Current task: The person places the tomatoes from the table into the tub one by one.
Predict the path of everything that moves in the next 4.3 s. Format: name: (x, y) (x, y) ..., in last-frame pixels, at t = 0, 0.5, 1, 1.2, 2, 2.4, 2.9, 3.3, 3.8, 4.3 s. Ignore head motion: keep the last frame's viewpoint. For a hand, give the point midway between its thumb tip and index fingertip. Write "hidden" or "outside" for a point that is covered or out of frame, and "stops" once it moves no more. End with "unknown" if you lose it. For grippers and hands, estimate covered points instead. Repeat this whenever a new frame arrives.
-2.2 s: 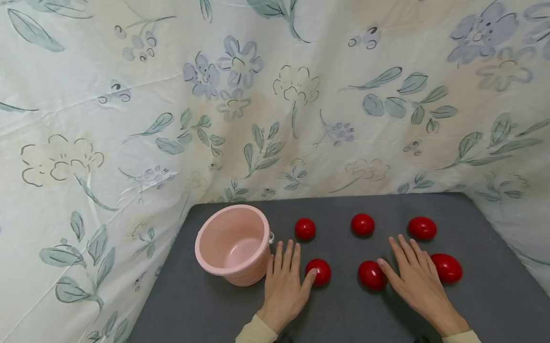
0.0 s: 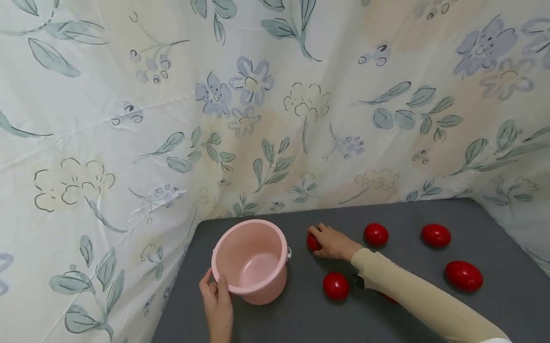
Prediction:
red tomato: (315, 241) (319, 241) (320, 220) (323, 208) (309, 186) (282, 195) (255, 213) (247, 254) (254, 261) (258, 260)
left hand: (217, 273) (216, 273) (220, 270) (220, 268) (220, 266) (220, 265) (220, 263) stops
right hand: (314, 244) (318, 242) (319, 220) (322, 209) (307, 189) (279, 197) (252, 216) (244, 261) (250, 272) (252, 273)

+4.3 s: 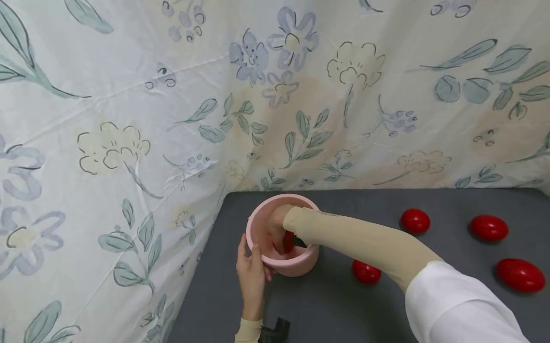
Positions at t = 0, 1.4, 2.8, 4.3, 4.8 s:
red tomato: (289, 241) (297, 251) stops
right hand: (283, 254) (265, 227) (398, 195) (409, 222) (407, 216)

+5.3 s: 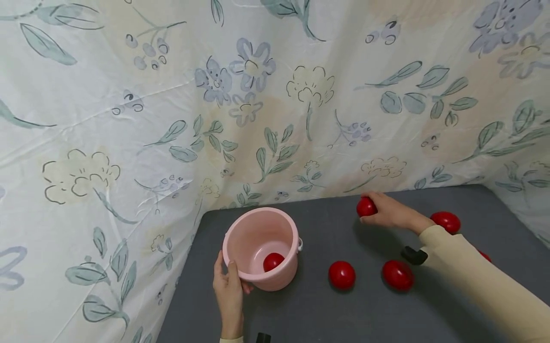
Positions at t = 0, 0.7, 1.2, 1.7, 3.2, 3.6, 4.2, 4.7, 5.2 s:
red tomato: (367, 208) (363, 188) (349, 177) (326, 180) (257, 215) (244, 223) (251, 242) (258, 247) (266, 247)
right hand: (364, 209) (357, 190) (345, 181) (321, 184) (254, 220) (241, 230) (250, 256) (253, 259) (256, 253)

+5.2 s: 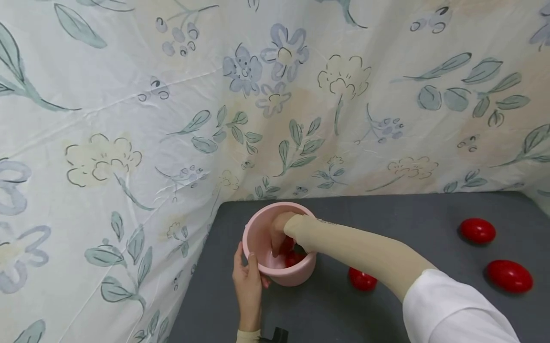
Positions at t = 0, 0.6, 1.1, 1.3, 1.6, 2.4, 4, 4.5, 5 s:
right hand: (277, 251) (281, 250) (268, 245) (255, 239) (258, 227) (351, 197) unknown

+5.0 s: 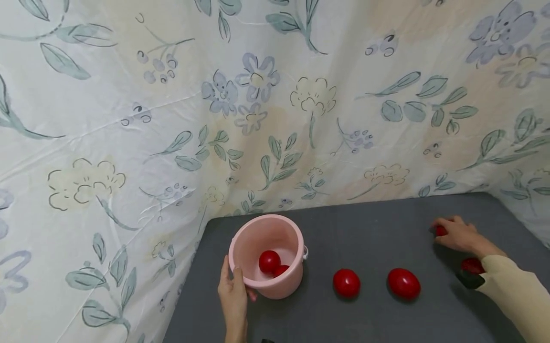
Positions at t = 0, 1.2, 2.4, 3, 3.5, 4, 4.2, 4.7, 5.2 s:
red tomato: (444, 230) (414, 176) (327, 186) (284, 200) (272, 225) (272, 248) (273, 251) (276, 258) (279, 263)
right hand: (438, 231) (407, 178) (323, 189) (280, 203) (269, 232) (269, 256) (270, 260) (275, 265) (282, 271)

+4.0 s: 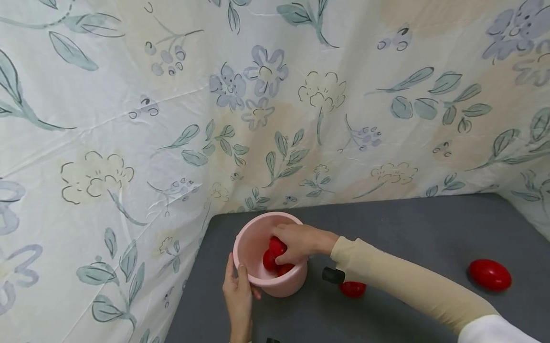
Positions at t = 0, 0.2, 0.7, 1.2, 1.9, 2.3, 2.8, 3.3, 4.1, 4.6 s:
red tomato: (278, 246) (278, 249) (282, 256) (284, 261) (284, 263) (286, 260) (290, 257) (293, 253) stops
right hand: (275, 254) (276, 258) (280, 263) (287, 270) (286, 272) (284, 269) (277, 266) (274, 239) (332, 238) (339, 263)

